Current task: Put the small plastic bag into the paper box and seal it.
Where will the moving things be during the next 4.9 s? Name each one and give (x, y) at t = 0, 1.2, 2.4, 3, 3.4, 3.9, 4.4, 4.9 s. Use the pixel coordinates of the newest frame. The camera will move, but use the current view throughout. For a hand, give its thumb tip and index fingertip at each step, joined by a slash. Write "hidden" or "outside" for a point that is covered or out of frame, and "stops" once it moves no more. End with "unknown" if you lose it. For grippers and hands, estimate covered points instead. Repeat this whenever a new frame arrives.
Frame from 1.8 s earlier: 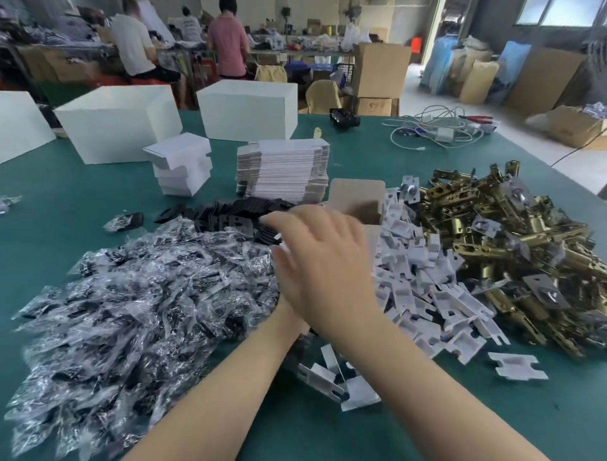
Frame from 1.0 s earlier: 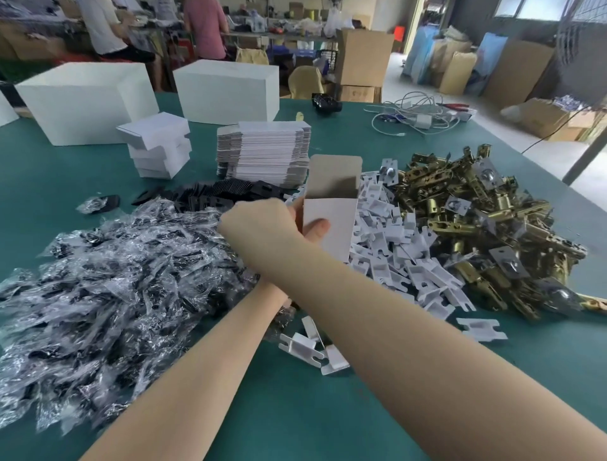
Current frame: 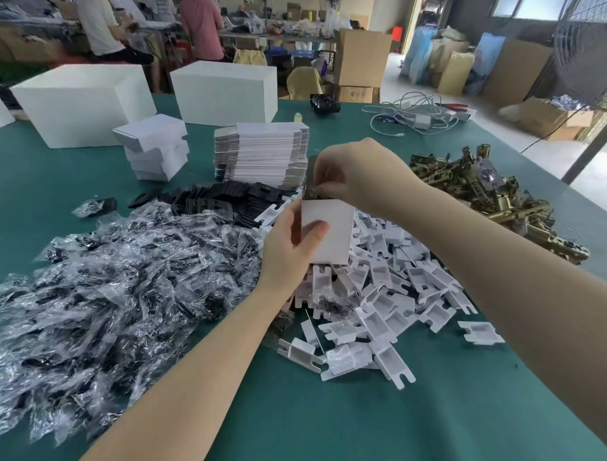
left hand: (325, 220)/(311, 201) (314, 191)/(303, 175) (309, 189)/(317, 183) (320, 207)/(315, 195) (316, 195)/(321, 184) stops
right hand: (317, 185)/(315, 182) (344, 185)/(359, 182) (355, 188)/(344, 184) (342, 206)/(343, 195) (344, 198)/(345, 189) (345, 193)/(344, 190) (348, 198)/(347, 195) (346, 204)/(347, 194)

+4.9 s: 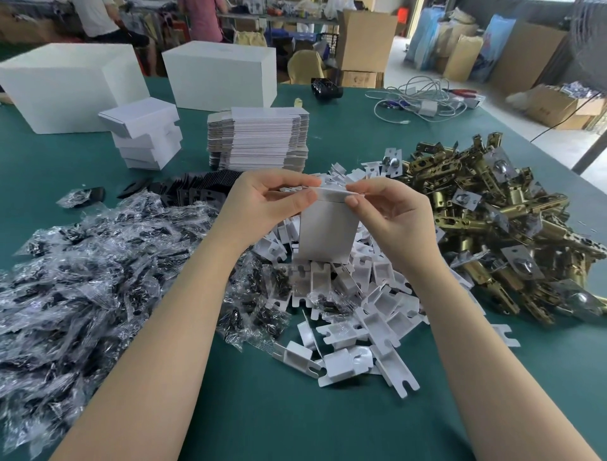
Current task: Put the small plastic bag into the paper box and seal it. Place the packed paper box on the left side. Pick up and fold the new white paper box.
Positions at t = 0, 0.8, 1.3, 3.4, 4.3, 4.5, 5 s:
white paper box: (327, 224) (327, 223) (327, 221) (122, 99) stops
white paper box: (258, 114) (258, 114) (258, 114) (258, 114) (279, 26) (338, 155) (328, 215)
left hand: (319, 189)/(324, 178) (314, 198)/(319, 183) (326, 216)/(316, 153) (128, 68)/(101, 55) (257, 11)/(266, 33) (312, 145)/(320, 162) (307, 203)/(316, 190)
right hand: (348, 197)/(349, 186) (346, 203)/(348, 192) (339, 209)/(346, 186) (346, 221)/(350, 204) (347, 214)/(348, 204) (380, 195)/(367, 190) (358, 246)/(346, 207)

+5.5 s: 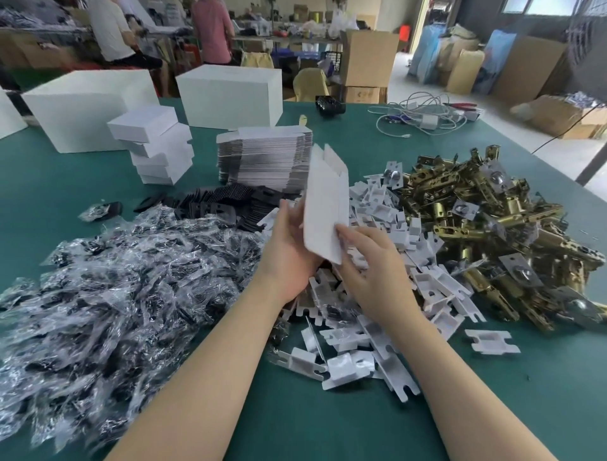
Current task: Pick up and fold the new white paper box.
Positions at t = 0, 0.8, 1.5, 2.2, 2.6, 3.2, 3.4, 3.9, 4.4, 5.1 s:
white paper box: (326, 203) (335, 202) (343, 207) (347, 205) (346, 215) (348, 218) (349, 215) (348, 206) (362, 222) (353, 242)
left hand: (298, 196)/(328, 195) (341, 240)/(304, 193) (345, 249)/(333, 201) (334, 242)/(330, 209) (336, 252)/(323, 201) (330, 245)/(326, 197) (326, 252)/(322, 199) (331, 240)/(327, 189) (337, 222)/(323, 196) (337, 227)/(347, 233)
right hand: (336, 253)/(336, 225) (352, 241)/(373, 215) (349, 242)/(366, 213) (356, 245)/(382, 211) (372, 244)/(377, 212) (377, 250)/(383, 214) (376, 245)/(382, 214) (364, 242)/(366, 202) (377, 227)/(367, 235) (377, 222)/(365, 244)

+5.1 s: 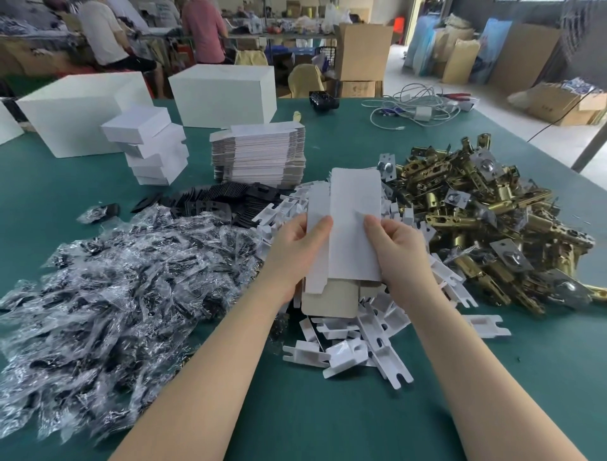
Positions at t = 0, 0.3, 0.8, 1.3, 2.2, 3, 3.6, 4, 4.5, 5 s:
white paper box: (344, 233) (328, 222) (349, 216) (342, 241) (343, 225) (343, 222) (343, 219) (341, 220) (336, 205) (334, 199)
left hand: (329, 219)/(339, 224) (287, 197)/(302, 200) (327, 205)/(332, 194) (338, 250)/(325, 225) (325, 220)/(323, 205) (331, 229)/(329, 217) (341, 237)/(342, 224) (339, 227)/(346, 222) (338, 234)/(332, 205) (337, 236)/(330, 197)
right hand: (368, 212)/(357, 235) (369, 212)/(355, 193) (380, 210)/(359, 195) (361, 249)/(356, 227) (349, 246)/(356, 205) (348, 242)/(345, 238) (368, 211)/(361, 220) (361, 217)/(364, 224) (359, 219)/(363, 203) (355, 224)/(360, 199)

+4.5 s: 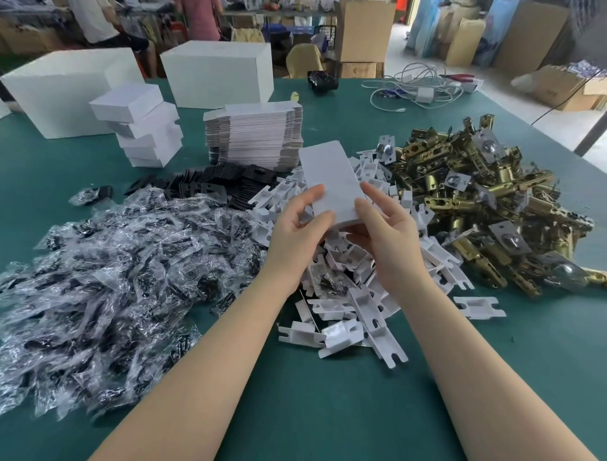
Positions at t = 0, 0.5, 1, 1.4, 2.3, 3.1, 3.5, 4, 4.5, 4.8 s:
left hand: (334, 215)/(329, 186) (333, 217)/(327, 177) (334, 209)/(328, 176) (330, 218)/(326, 182) (323, 216)/(323, 183) (326, 213)/(325, 181) (325, 217)/(327, 183) (334, 218)/(322, 181) (324, 207)/(324, 185) (322, 199)/(324, 185)
right hand: (356, 200)/(360, 184) (352, 205)/(357, 180) (356, 205)/(362, 180) (346, 208)/(356, 182) (343, 212)/(354, 182) (345, 211)/(356, 181) (345, 213)/(356, 182) (350, 207)/(358, 180) stops

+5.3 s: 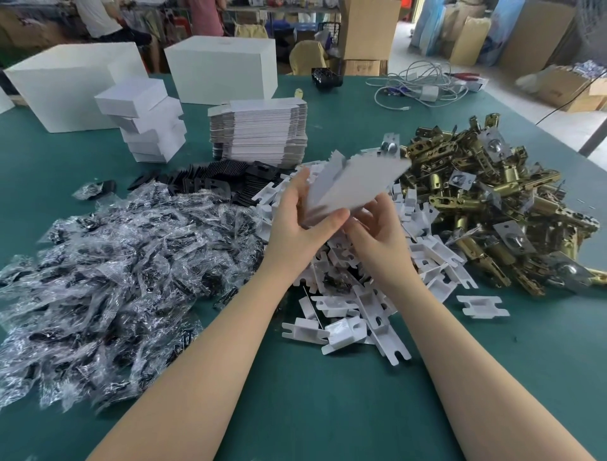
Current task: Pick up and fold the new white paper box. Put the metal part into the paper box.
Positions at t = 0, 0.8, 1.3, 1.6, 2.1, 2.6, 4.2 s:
white paper box: (346, 187) (336, 189) (336, 193) (342, 200) (339, 203) (339, 203) (345, 206)
brass metal latch: hidden hidden hidden hidden hidden (457, 196) (343, 173)
left hand: (344, 211)/(315, 171) (347, 233)/(303, 178) (327, 208)/(313, 183) (338, 223)/(318, 192) (343, 218)/(328, 193) (343, 217)/(332, 194) (344, 218)/(324, 188)
right hand: (341, 216)/(348, 189) (323, 220)/(334, 197) (387, 174)/(401, 142) (440, 193)/(421, 190) (451, 213)/(423, 205) (462, 185)/(449, 173) (399, 168)/(394, 158)

